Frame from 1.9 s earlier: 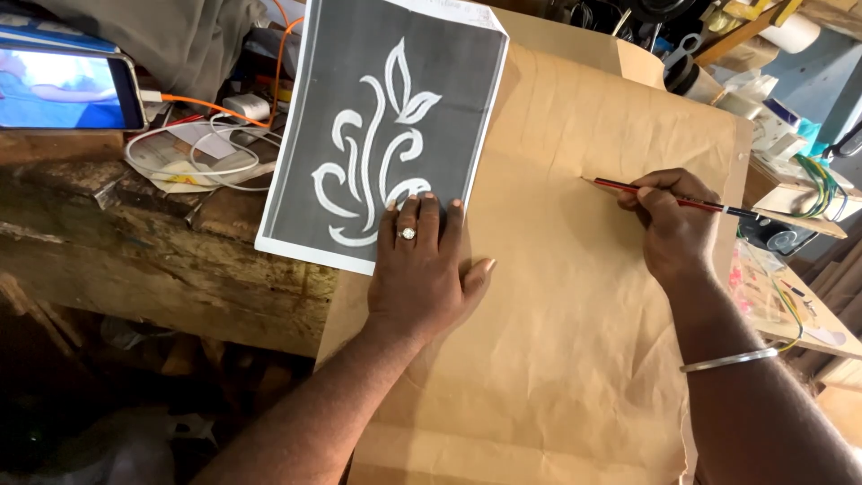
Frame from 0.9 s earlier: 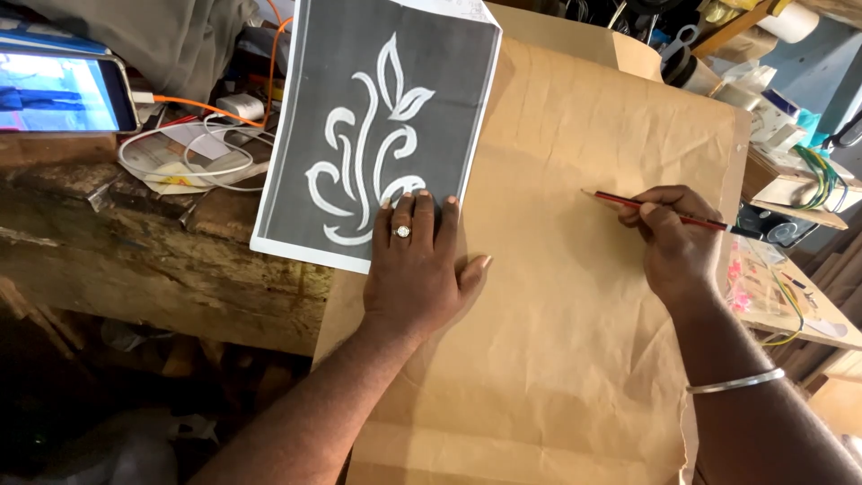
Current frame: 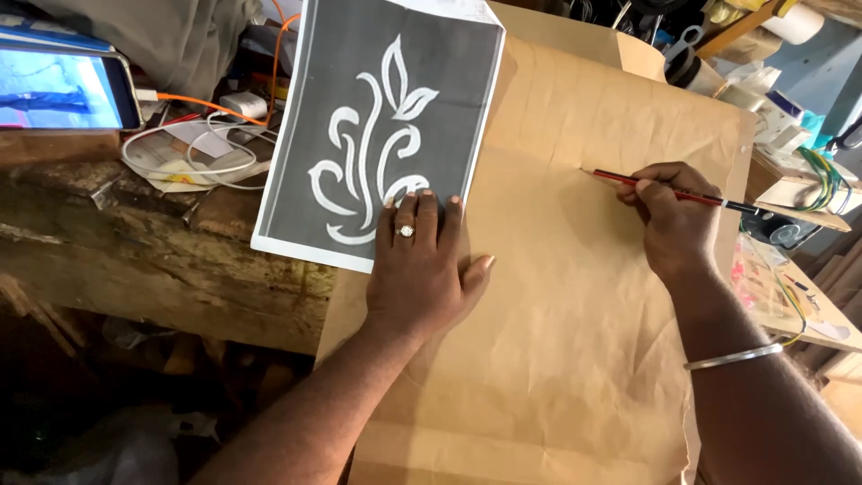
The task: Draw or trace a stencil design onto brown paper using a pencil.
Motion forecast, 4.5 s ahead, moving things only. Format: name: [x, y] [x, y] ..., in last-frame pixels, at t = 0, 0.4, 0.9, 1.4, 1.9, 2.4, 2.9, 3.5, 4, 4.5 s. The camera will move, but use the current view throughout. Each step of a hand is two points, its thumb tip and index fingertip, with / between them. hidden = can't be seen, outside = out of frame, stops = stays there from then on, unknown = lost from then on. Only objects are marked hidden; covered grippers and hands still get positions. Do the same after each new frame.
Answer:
red and black pencil: [669, 190] [669, 206] [671, 236] [674, 273] [679, 311] [688, 351] [689, 390] [670, 431] [644, 447] [635, 453]
right hand: [646, 182]/[640, 179] [645, 202]/[639, 197] [647, 234]/[639, 228] [650, 271]/[641, 262] [660, 309]/[648, 301] [664, 349]/[654, 340] [662, 385]/[655, 376] [639, 423]/[634, 417] [611, 438]/[611, 433] [599, 443]/[601, 437]

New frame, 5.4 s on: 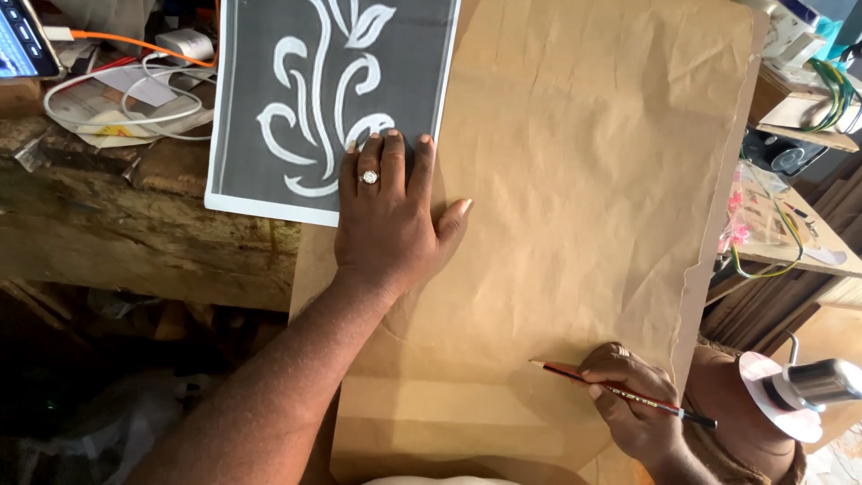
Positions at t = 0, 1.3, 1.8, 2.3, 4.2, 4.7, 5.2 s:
red and black pencil: [624, 392] [616, 396] [617, 397] [629, 398] hidden hidden [545, 396]

